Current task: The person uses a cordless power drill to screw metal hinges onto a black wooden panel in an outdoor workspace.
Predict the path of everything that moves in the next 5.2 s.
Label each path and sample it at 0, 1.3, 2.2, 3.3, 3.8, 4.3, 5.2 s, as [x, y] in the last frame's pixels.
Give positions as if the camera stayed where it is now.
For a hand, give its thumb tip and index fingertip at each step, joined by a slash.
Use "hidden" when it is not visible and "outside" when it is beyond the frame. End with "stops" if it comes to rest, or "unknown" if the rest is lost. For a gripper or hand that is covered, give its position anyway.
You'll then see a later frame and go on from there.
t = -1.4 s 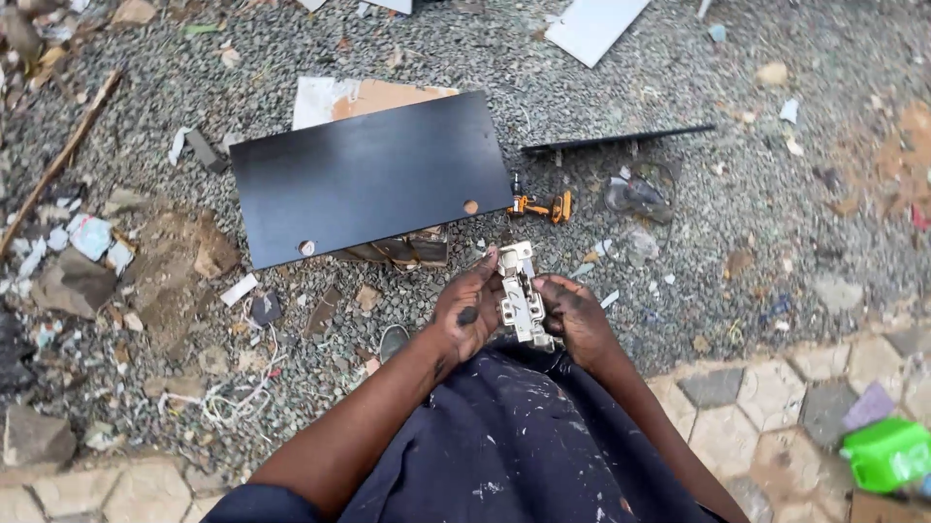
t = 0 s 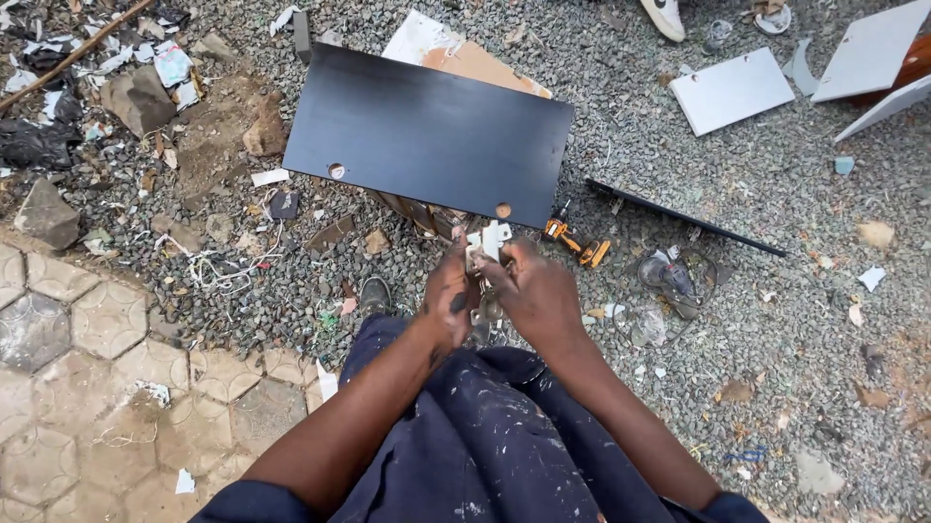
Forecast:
metal cabinet hinge: [487, 244] [437, 236] [390, 239] [332, 171] [347, 184] stops
metal cabinet hinge: [490, 298] [488, 254] [446, 263] [344, 178] [343, 175] [353, 180] [386, 191]
left hand: [459, 241]/[489, 254] [444, 262]/[433, 235] [386, 276]/[390, 239] [327, 172]/[337, 184] [340, 186]/[343, 197] [345, 183]/[345, 192] [340, 173]/[339, 193]
right hand: [488, 262]/[504, 256] [482, 288]/[504, 275] [433, 294]/[462, 276] [333, 199]/[356, 198] [326, 192]/[350, 198] [333, 200]/[359, 205] [367, 204]/[392, 212]

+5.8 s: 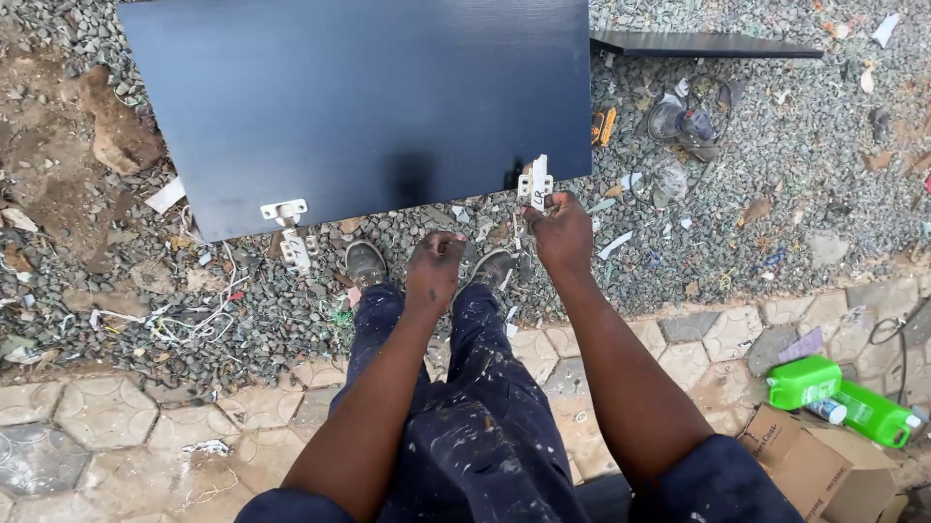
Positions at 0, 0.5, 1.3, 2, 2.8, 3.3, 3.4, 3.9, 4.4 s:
left hand: [456, 235]/[452, 235] [518, 201]/[522, 197] [536, 183]/[522, 191] [530, 192]/[510, 200] [533, 187]/[512, 192] [526, 184]/[506, 189] [529, 180]/[505, 189] [608, 189]/[628, 192] [699, 153]/[711, 142]
right hand: [521, 215]/[539, 214] [553, 204]/[568, 202] [542, 202]/[542, 220] [548, 195]/[553, 212] [542, 199]/[548, 220] [541, 202]/[546, 221] [540, 202]/[541, 220] [665, 211]/[646, 212] [798, 168]/[803, 162]

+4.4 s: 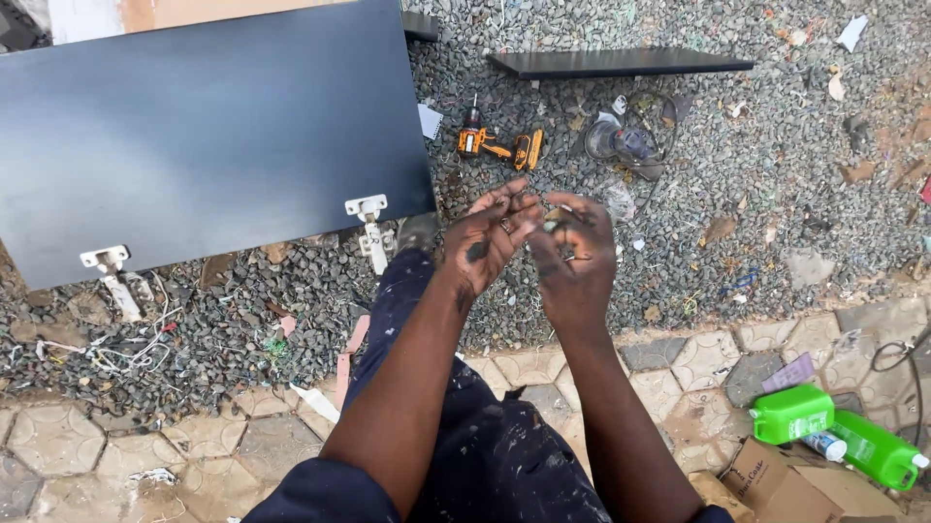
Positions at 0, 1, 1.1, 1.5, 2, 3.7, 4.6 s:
orange cordless drill: [493, 147] [493, 147] [489, 132] [487, 145] [650, 204] [427, 250] [424, 245]
left hand: [504, 196]/[521, 184] [502, 139]/[505, 140] [498, 136]/[504, 137] [494, 130]/[494, 130] [530, 193]/[531, 189] [373, 248]/[383, 243] [392, 214]/[407, 206]
right hand: [540, 222]/[550, 215] [496, 140]/[502, 126] [495, 149]/[500, 130] [492, 155]/[499, 141] [631, 221]/[633, 184] [401, 290]/[428, 264] [397, 284]/[423, 265]

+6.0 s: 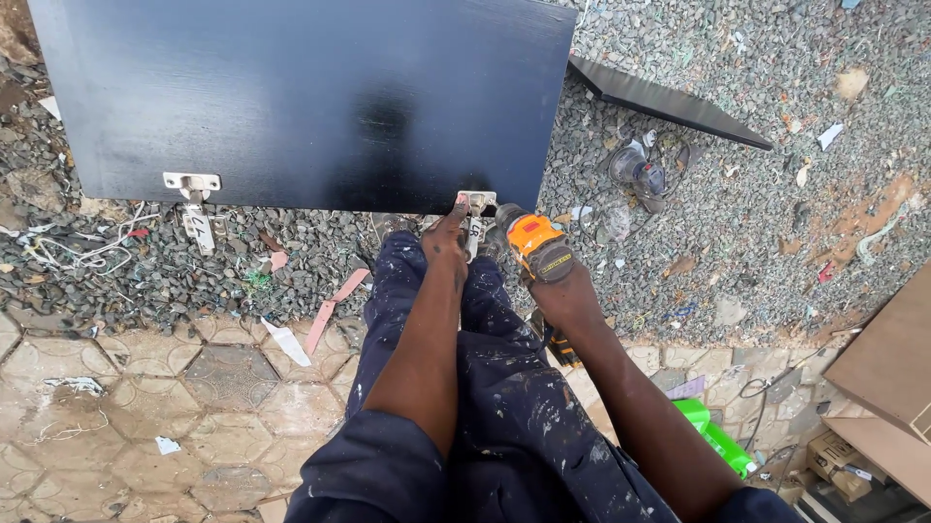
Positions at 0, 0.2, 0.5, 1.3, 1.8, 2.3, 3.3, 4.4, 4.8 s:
orange cordless drill: [538, 248] [535, 248] [530, 247] [548, 274] [532, 287] [528, 288] [520, 283] [495, 271] [490, 269]
left hand: [425, 211]/[440, 235] [467, 201]/[457, 222] [452, 208]/[471, 207] [436, 226]/[445, 215] [447, 194]/[455, 207] [454, 196]/[466, 208] [462, 196]/[476, 208] [458, 198]/[453, 221] [449, 195]/[457, 220]
right hand: [523, 271]/[535, 263] [523, 269]/[535, 262] [520, 267]/[531, 261] [529, 300]/[537, 297] [515, 313]/[521, 312] [512, 315]/[516, 318] [512, 312]/[514, 311] [487, 303]/[499, 287] [479, 294]/[489, 280]

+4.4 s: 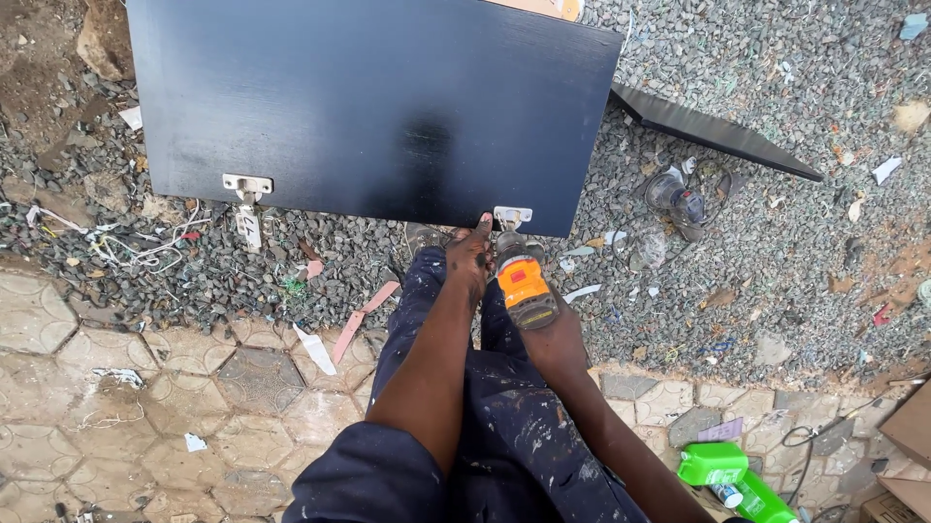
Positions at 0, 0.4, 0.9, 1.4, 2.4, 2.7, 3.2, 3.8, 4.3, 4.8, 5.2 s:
orange cordless drill: [524, 288] [519, 286] [522, 278] [520, 277] [562, 270] [587, 309] [596, 435] outside outside outside outside
left hand: [491, 216]/[484, 238] [483, 212]/[489, 237] [467, 209]/[484, 234] [468, 207]/[484, 234] [520, 240]/[493, 251] [471, 253]/[468, 250] [476, 319]/[486, 312] [442, 472]/[456, 447] [273, 457]/[291, 447] [60, 504]/[89, 502] [115, 489]/[142, 484]
right hand: [515, 320]/[527, 304] [507, 310]/[518, 297] [514, 304]/[518, 291] [518, 294]/[530, 277] [537, 307]/[546, 291] [552, 345]/[560, 323] [577, 477]/[582, 439] outside outside outside outside

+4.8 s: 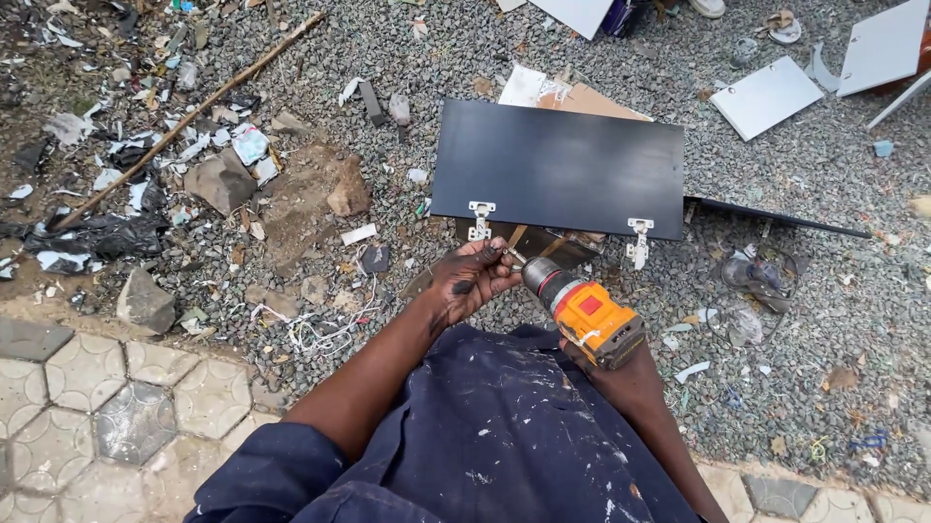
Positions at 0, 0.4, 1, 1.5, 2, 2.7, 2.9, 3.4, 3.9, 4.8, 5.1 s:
orange cordless drill: [594, 318] [618, 315] [692, 335] [700, 339] [698, 339] [623, 280] [578, 260] [524, 234] [522, 221] stops
left hand: [498, 240]/[504, 248] [518, 240]/[522, 250] [580, 251]/[582, 261] [605, 264]/[606, 272] [602, 256]/[607, 261] [508, 228]/[519, 227] [476, 215]/[473, 224] [484, 239]/[476, 249] [484, 247]/[488, 244] [482, 227]/[484, 241] [476, 259]/[491, 239]
right hand: [568, 347]/[579, 325] [593, 348]/[603, 326] [657, 368]/[666, 341] [674, 371]/[680, 347] [673, 367]/[679, 345] [602, 299]/[611, 290] [557, 269]/[568, 265] [506, 241]/[518, 244] [501, 229]/[511, 233] stops

